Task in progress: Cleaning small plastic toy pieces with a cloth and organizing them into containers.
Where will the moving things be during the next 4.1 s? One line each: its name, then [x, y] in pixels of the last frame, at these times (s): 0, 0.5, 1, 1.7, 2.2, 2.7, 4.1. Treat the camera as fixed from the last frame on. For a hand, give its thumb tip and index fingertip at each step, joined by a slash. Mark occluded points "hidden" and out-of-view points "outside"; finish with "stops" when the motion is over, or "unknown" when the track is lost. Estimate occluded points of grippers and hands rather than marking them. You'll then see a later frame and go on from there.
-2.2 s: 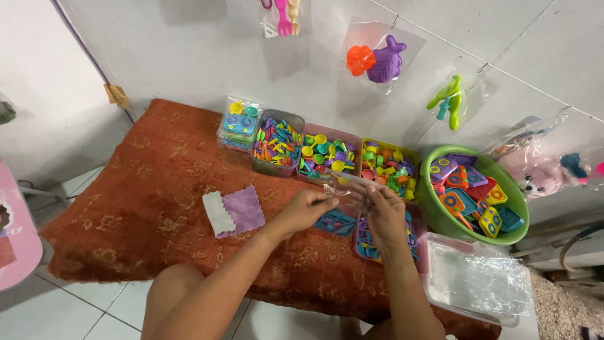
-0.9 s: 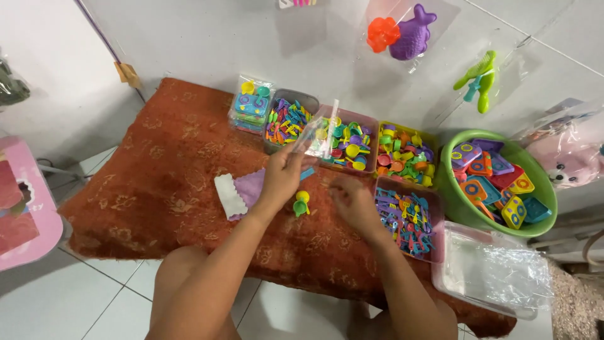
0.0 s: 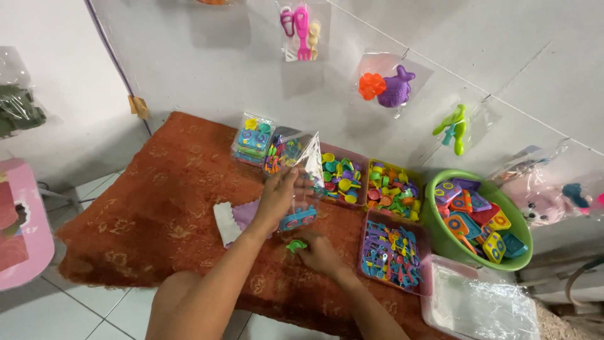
clear plastic bag with blue toy stove: [300, 194] [304, 194] [327, 237] [329, 248] [330, 248] [329, 247] [337, 243]
small green toy pot: [295, 246] [322, 223] [369, 205] [364, 219] [362, 224] [360, 223] [357, 229]
left hand: [294, 168]/[303, 169] [310, 176]/[309, 175] [339, 228]/[336, 224] [345, 244]/[343, 240] [342, 242]/[342, 240] [352, 242]/[349, 237] [348, 234]/[354, 219]
right hand: [294, 251]/[291, 238] [329, 227]/[330, 222] [379, 199]/[381, 197] [369, 220]/[369, 216] [357, 234]/[361, 213] [360, 219]/[361, 211] [364, 215]/[366, 213]

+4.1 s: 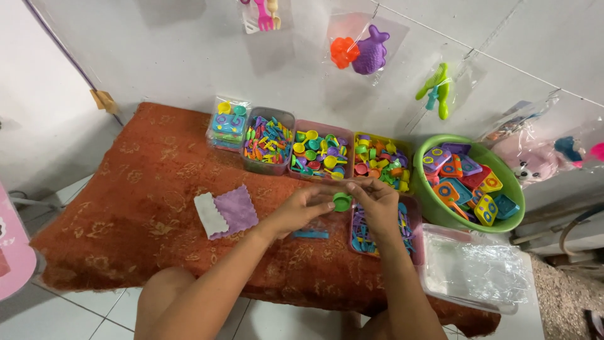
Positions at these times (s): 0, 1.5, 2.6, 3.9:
clear plastic bag with blue toy stove: [323, 217] [331, 211] [331, 196] [328, 192]
left hand: [333, 207]/[338, 191] [328, 218]/[331, 207] [326, 216]/[331, 198] [338, 224]/[329, 185]
right hand: [348, 186]/[350, 183] [352, 182]/[353, 168] [339, 192]/[341, 179] [346, 187]/[349, 181]

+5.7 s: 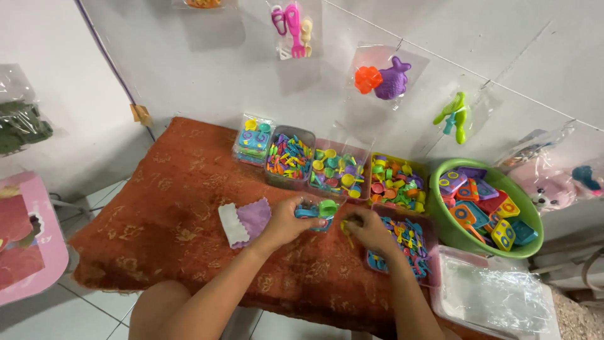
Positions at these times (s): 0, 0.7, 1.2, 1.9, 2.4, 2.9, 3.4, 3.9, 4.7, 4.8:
clear plastic bag with blue toy stove: [321, 205] [342, 221] [354, 237] [366, 239] [369, 235] [360, 224] [357, 223] [356, 221] [350, 214] [350, 213]
small green toy pot: [327, 207] [348, 221] [359, 238] [369, 240] [369, 237] [365, 226] [364, 224] [361, 223] [359, 210] [357, 209]
small yellow toy pan: [346, 227] [430, 171] [433, 154] [417, 168] [383, 203] [362, 210] [361, 206] [354, 208] [341, 209] [339, 208]
left hand: [326, 224]/[318, 206] [342, 238]/[338, 219] [352, 254]/[344, 239] [363, 256]/[358, 239] [365, 254]/[360, 235] [360, 241]/[355, 223] [364, 241]/[356, 223] [360, 237]/[354, 222] [357, 225]/[352, 207] [357, 225]/[352, 206]
right hand: [349, 229]/[343, 221] [434, 173]/[436, 165] [450, 167]/[437, 144] [408, 178]/[418, 165] [402, 185]/[409, 180] [386, 200]/[397, 177] [366, 205]/[365, 195] [363, 200]/[360, 197] [369, 193]/[365, 195] [376, 191]/[370, 189]

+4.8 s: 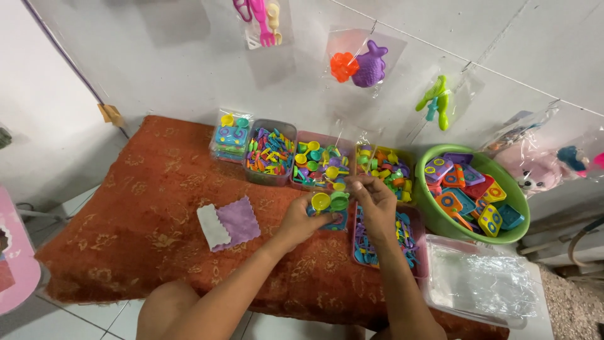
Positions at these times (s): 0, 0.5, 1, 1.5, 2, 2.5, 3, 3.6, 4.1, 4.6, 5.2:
clear plastic bag with blue toy stove: [331, 206] [328, 202] [329, 200] [330, 200] [331, 200] [326, 194] [323, 193] stops
small green toy pot: [339, 201] [334, 199] [334, 197] [340, 198] [340, 198] [334, 196] [333, 194] [331, 195] [329, 196] stops
small yellow toy pan: [320, 201] [316, 197] [316, 196] [320, 199] [321, 194] [316, 195] [314, 193] [311, 193] stops
left hand: [339, 218]/[334, 198] [341, 214]/[335, 201] [340, 213]/[333, 199] [338, 211]/[333, 198] [329, 197]/[329, 188] [316, 181]/[319, 178] [315, 180]/[314, 173] [308, 179]/[306, 168] [310, 179]/[310, 166] [308, 181]/[310, 169] [305, 181]/[311, 175]
right hand: [356, 182]/[351, 179] [341, 192]/[340, 181] [349, 184]/[373, 159] [348, 184]/[355, 173] [351, 181]/[354, 178] [350, 181]/[351, 182] [349, 183]/[351, 180] [349, 182]/[352, 179] [352, 181]/[356, 178] [341, 190]/[350, 178] [338, 191]/[345, 183]

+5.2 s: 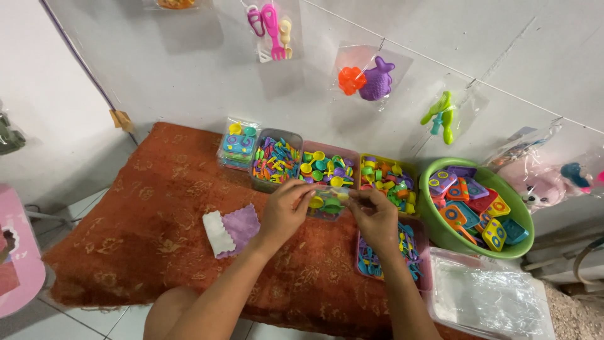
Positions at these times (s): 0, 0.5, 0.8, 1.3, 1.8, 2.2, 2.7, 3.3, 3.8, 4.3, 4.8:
clear plastic bag with blue toy stove: [326, 204] [328, 208] [331, 212] [340, 210] [334, 197] [326, 189] [242, 129] [235, 136] [240, 135] stops
small green toy pot: [332, 205] [335, 208] [339, 210] [350, 204] [343, 188] [335, 180] [249, 117] [241, 126] [246, 126] [245, 124] [252, 123]
small yellow toy pan: [315, 202] [317, 206] [320, 210] [331, 199] [323, 187] [316, 178] [234, 115] [228, 124] [234, 123] [232, 122] [239, 121]
left hand: [312, 191]/[318, 186] [315, 198]/[313, 194] [315, 195]/[313, 183] [335, 219]/[333, 198] [330, 205]/[317, 181] [316, 197]/[307, 183] [231, 130]/[227, 121] [222, 136]/[220, 131] [241, 131]/[230, 118] [237, 120]/[216, 107] [243, 202]/[240, 198]
right hand: [345, 202]/[351, 195] [345, 202]/[349, 197] [352, 200]/[356, 192] [370, 191]/[374, 179] [341, 207]/[350, 192] [344, 203]/[349, 187] [359, 202]/[362, 187] [352, 209]/[359, 191] [349, 216]/[354, 197] [342, 216]/[348, 195] [350, 213]/[354, 201]

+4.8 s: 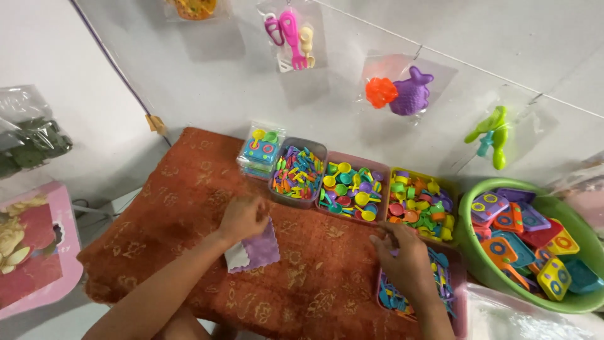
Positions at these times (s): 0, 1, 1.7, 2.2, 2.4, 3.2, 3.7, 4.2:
purple and white cloth: [253, 247] [369, 249] [355, 228] [361, 224] [359, 222] [342, 215] [343, 227] [355, 236]
orange toy stove: hidden hidden hidden hidden [513, 251] [361, 219] [357, 219] [383, 216]
left hand: [265, 215]/[262, 210] [334, 222]/[342, 231] [331, 215]/[350, 213] [322, 196]/[358, 196] [315, 192]/[365, 196] [323, 194]/[349, 192] [323, 197]/[363, 197] [336, 205]/[375, 209]
right hand: [375, 242]/[380, 227] [390, 236]/[392, 230] [420, 242]/[425, 231] [508, 243]/[522, 243] [508, 239]/[525, 246] [347, 230]/[364, 213] [343, 232]/[369, 200] [367, 219]/[398, 201]

